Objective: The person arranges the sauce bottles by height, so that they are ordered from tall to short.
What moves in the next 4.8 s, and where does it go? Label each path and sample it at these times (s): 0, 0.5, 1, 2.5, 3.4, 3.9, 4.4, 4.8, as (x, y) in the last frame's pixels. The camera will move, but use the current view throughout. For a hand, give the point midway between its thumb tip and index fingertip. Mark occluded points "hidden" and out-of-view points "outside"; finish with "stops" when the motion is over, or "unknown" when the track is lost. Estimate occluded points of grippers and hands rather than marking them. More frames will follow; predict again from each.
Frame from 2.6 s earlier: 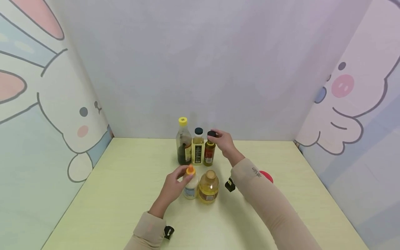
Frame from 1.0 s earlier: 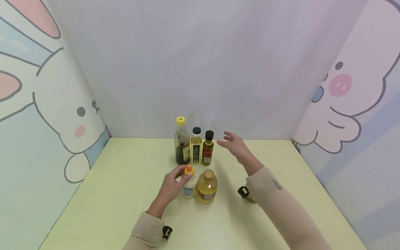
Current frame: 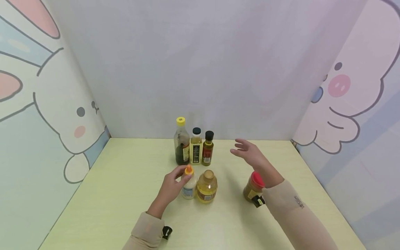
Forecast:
white squeeze bottle with orange nozzle: (189, 184) (189, 184) (189, 184) (189, 184) (189, 184) (188, 181) (187, 176) (189, 166)
right hand: (234, 146) (241, 151) (250, 157) (262, 176) (260, 179) stops

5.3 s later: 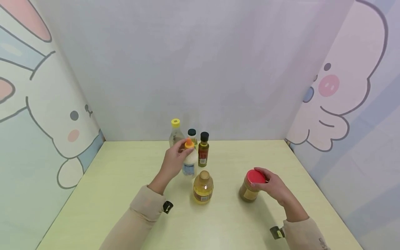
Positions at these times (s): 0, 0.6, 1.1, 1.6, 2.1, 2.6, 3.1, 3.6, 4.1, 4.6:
white squeeze bottle with orange nozzle: (190, 160) (200, 155) (206, 156) (212, 157) (215, 159) stops
left hand: (191, 144) (201, 141) (209, 142) (216, 144) (219, 145) (220, 144) stops

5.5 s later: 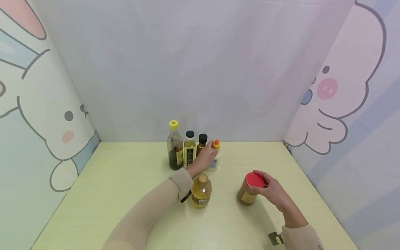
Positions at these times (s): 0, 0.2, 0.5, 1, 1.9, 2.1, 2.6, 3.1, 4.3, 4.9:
left hand: (216, 145) (216, 147) (213, 147) (210, 152) (206, 164) (205, 166) (206, 172) (207, 180) (207, 181) (213, 177)

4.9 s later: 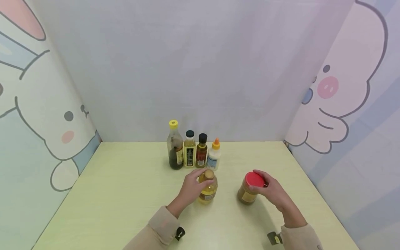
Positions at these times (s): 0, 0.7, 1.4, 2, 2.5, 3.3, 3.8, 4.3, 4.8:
round yellow oil bottle with gold cap: (208, 187) (216, 179) (225, 173) (229, 169) (232, 166) (234, 160) stops
left hand: (213, 176) (222, 168) (232, 162) (236, 159) (239, 155) (240, 148) stops

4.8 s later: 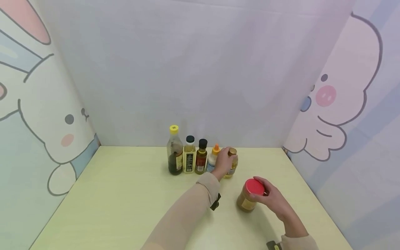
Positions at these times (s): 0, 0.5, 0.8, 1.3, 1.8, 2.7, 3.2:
peanut butter jar with red lid: (250, 195) (250, 195) (250, 194) (252, 182) (249, 171) (247, 166) (246, 165)
right hand: (254, 188) (253, 189) (254, 187) (256, 174) (252, 163) (251, 158) (251, 158)

